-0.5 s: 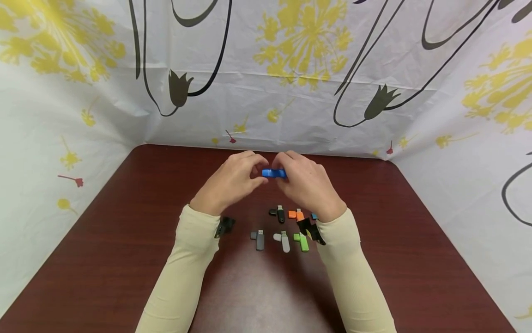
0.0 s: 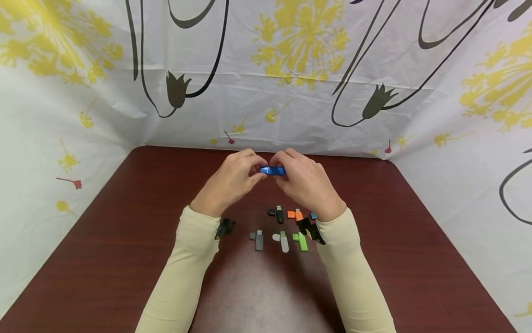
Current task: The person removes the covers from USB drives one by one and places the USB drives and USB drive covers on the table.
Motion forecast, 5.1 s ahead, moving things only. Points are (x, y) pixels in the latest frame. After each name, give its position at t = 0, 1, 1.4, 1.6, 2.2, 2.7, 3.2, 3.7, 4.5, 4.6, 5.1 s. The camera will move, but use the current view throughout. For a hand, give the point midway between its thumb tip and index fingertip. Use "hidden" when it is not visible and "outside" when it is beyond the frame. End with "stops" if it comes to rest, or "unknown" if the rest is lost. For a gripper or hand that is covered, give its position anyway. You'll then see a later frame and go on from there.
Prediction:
blue USB drive: (277, 171) (278, 173) (279, 174) (280, 174) (282, 172) (283, 169) (264, 181) hidden hidden hidden (259, 217)
blue USB drive cover: (263, 170) (265, 174) (265, 174) (265, 174) (261, 170) (254, 163) (255, 163) (257, 164) stops
left hand: (273, 173) (274, 175) (274, 176) (274, 176) (269, 172) (262, 166) (262, 166) (265, 167) stops
right hand: (278, 173) (276, 177) (277, 177) (277, 177) (284, 175) (286, 173) (267, 187) (260, 207) (260, 217) (261, 217) (265, 205)

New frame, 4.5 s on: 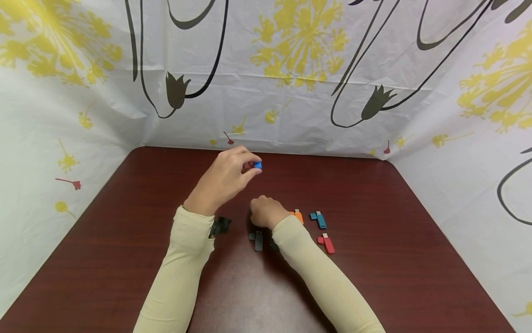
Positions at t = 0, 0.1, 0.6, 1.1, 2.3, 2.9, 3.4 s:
blue USB drive cover: (258, 166) (258, 166) (258, 167) (251, 177) (254, 214) hidden hidden
left hand: (265, 169) (265, 169) (265, 171) (258, 182) (257, 213) stops
right hand: (259, 218) (260, 217) (265, 205) (278, 186) (301, 176) stops

